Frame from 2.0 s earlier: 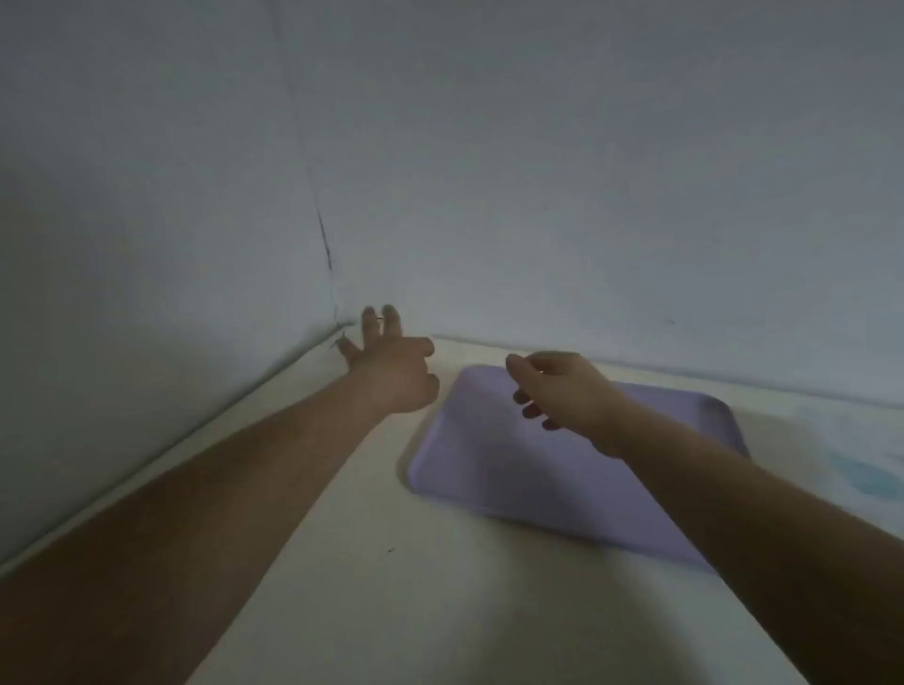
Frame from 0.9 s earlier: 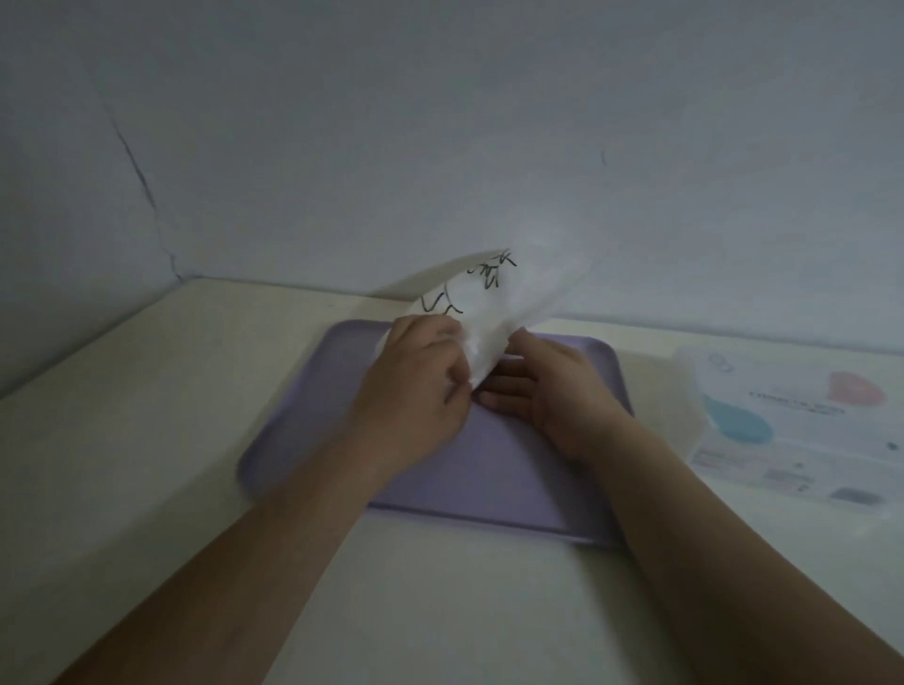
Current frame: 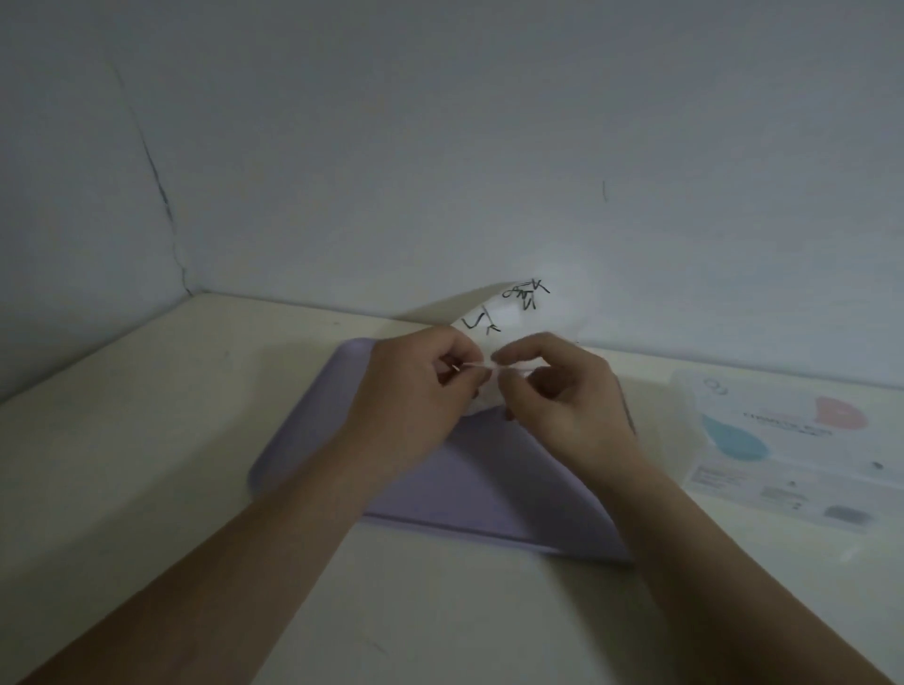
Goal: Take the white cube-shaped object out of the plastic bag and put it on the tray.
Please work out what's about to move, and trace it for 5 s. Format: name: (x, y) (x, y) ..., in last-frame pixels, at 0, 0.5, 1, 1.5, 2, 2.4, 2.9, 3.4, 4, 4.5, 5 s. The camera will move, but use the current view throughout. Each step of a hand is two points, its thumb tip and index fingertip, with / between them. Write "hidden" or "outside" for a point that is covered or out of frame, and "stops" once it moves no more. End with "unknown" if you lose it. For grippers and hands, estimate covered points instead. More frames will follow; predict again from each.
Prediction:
translucent plastic bag with black writing: (506, 332) (491, 335) (467, 363) (486, 362) (525, 320) (553, 345) (544, 324) (595, 299) (573, 328) (611, 278) (628, 255)
large bunch of white cotton pads: hidden hidden hidden hidden hidden hidden (544, 320) (562, 344) (522, 407) (544, 404) (543, 419)
left hand: (476, 371)/(476, 370) (417, 325)/(426, 318) (450, 367)/(458, 368) (434, 354)/(458, 338) (494, 315)/(493, 316) (574, 373)/(513, 278) (551, 337)/(519, 274) (533, 362)/(488, 345) (514, 338)/(491, 375) (580, 392)/(568, 322) (605, 334)/(598, 267)
right hand: (502, 368)/(499, 358) (545, 351)/(543, 348) (514, 360)/(511, 358) (557, 333)/(593, 320) (592, 254)/(565, 239) (626, 232)/(611, 266) (637, 213)/(590, 238) (706, 150)/(654, 156) (597, 295)/(585, 322) (668, 202)/(628, 212) (699, 173)/(626, 209)

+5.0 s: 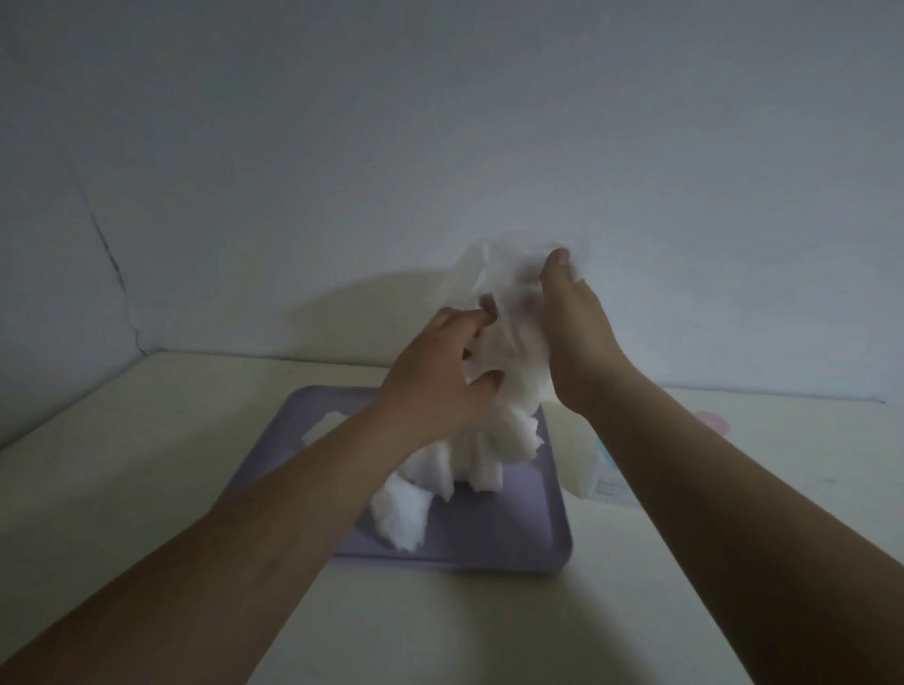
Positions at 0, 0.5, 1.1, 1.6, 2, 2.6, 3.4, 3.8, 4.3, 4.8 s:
translucent plastic bag with black writing: (508, 314) (514, 319) (511, 315) (520, 289) (531, 269) (476, 277) (346, 313) (384, 334) (391, 339) (272, 359)
large bunch of white cotton pads: (459, 452) (456, 456) (456, 456) (443, 440) (450, 441) (433, 452) stops
left hand: (505, 375)/(497, 319) (523, 409)/(481, 341) (517, 372)/(498, 339) (460, 397)/(431, 381) (460, 437)/(461, 361) (458, 394)/(451, 336) (314, 369)/(278, 390) (346, 374)/(344, 361) (361, 387)/(331, 336) (266, 408)/(234, 372)
right hand: (558, 246)/(515, 270) (573, 271)/(530, 287) (567, 280)/(519, 299) (564, 264)/(538, 295) (578, 242)/(543, 266) (529, 269)/(492, 289) (326, 374)/(335, 358) (410, 335)/(396, 338) (400, 351)/(408, 338) (316, 375)/(326, 362)

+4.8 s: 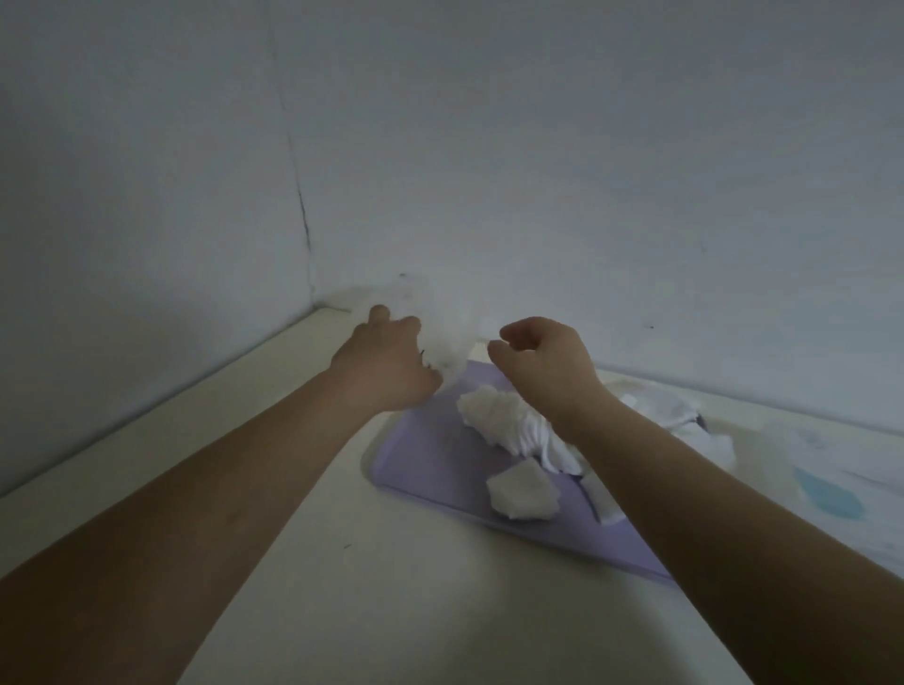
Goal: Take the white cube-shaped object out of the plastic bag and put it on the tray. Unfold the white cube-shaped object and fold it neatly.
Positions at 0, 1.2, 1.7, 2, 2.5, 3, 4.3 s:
translucent plastic bag with black writing: (424, 328) (375, 331) stops
clear plastic box with hinged lid: (845, 491) (845, 491) (845, 491) (845, 491) outside (857, 493) (889, 514)
left hand: (440, 371)/(411, 333) (590, 403)/(590, 404) (617, 395)/(638, 397) (787, 464)/(790, 447) (899, 542)/(851, 482) (809, 389)/(772, 338) (685, 512)/(642, 476)
right hand: (494, 348)/(498, 337) (649, 400)/(638, 378) (712, 393)/(682, 378) (857, 425)/(881, 394) outside outside (712, 485)/(707, 454)

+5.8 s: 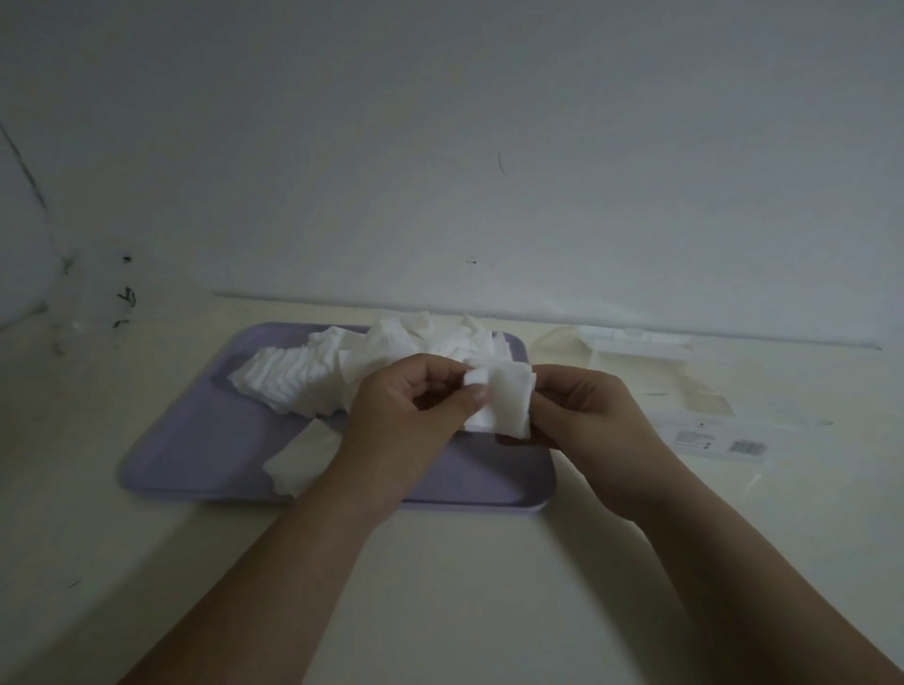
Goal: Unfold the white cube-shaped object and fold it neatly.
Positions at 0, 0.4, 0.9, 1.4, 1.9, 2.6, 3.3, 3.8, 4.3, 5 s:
small stack of white cotton pads: (499, 398) (496, 393) (508, 406) (503, 397) (502, 389) (494, 409) (509, 402) (498, 409) (504, 386) (549, 344)
left hand: (477, 391)/(473, 377) (474, 385)/(472, 366) (479, 389)/(483, 391) (478, 391)/(484, 377) (455, 378)/(470, 375) (482, 401)/(485, 395) (478, 384)/(500, 392) (495, 412)/(500, 419) (487, 398)/(489, 379) (513, 330)/(530, 347)
right hand: (516, 393)/(497, 390) (501, 404)/(487, 378) (505, 414)/(501, 369) (505, 399)/(509, 350) (525, 382)/(543, 385) (469, 475)/(490, 351) (472, 454)/(491, 354) (466, 478)/(482, 361) (518, 396)/(513, 385) (568, 337)/(546, 356)

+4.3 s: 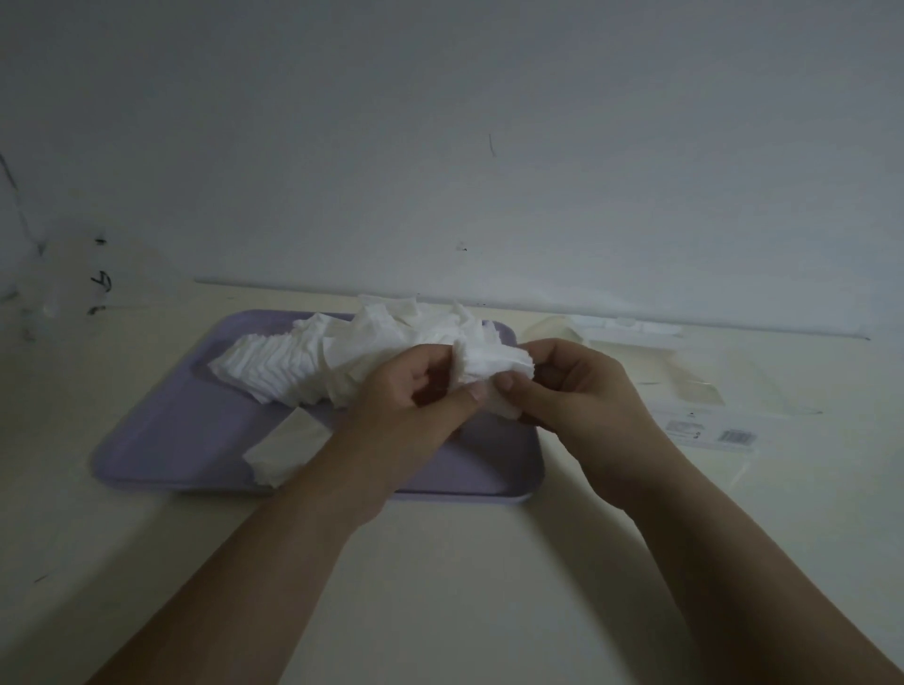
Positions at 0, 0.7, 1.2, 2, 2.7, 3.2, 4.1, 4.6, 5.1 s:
small stack of white cotton pads: (492, 373) (539, 330) (660, 335) (628, 372) (621, 364) (616, 357) stops
left hand: (474, 386)/(477, 366) (501, 316)/(519, 334) (609, 358)/(609, 345) (602, 378)/(613, 401) (566, 370)/(582, 368) (471, 387)/(443, 362) (476, 359)/(472, 356) (455, 337)/(469, 371) (470, 352)/(484, 370)
right hand: (506, 383)/(502, 373) (558, 323)/(536, 344) (659, 319)/(665, 348) (620, 392)/(627, 372) (603, 354)/(568, 331) (503, 368)/(518, 354) (506, 367)/(496, 349) (467, 408)/(481, 347) (461, 405)/(479, 342)

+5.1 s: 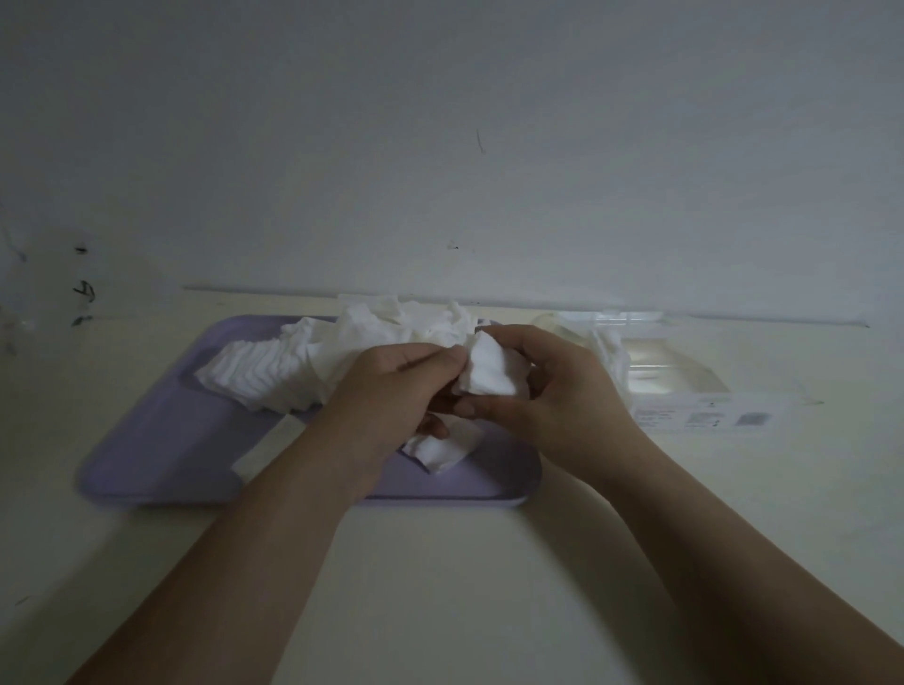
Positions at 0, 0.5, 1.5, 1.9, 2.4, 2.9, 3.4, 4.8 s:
small stack of white cotton pads: (492, 367) (501, 354) (497, 362) (503, 374) (504, 371) (493, 373) (477, 374) (480, 382)
small stack of white cotton pads: (442, 443) (442, 443) (442, 443) (463, 440) (467, 450) (475, 389) (469, 381) (479, 385)
left hand: (461, 351)/(475, 369) (467, 376)/(481, 378) (448, 363)/(455, 352) (468, 456)/(448, 432) (461, 437)/(452, 420) (468, 389)/(463, 350) (469, 368)/(449, 355) (457, 366)/(450, 365)
right hand: (453, 406)/(470, 341) (474, 392)/(491, 344) (499, 351)/(494, 363) (505, 361)/(506, 371) (509, 359)/(507, 368) (496, 382)/(485, 370) (498, 371)/(476, 376) (509, 334)/(486, 358)

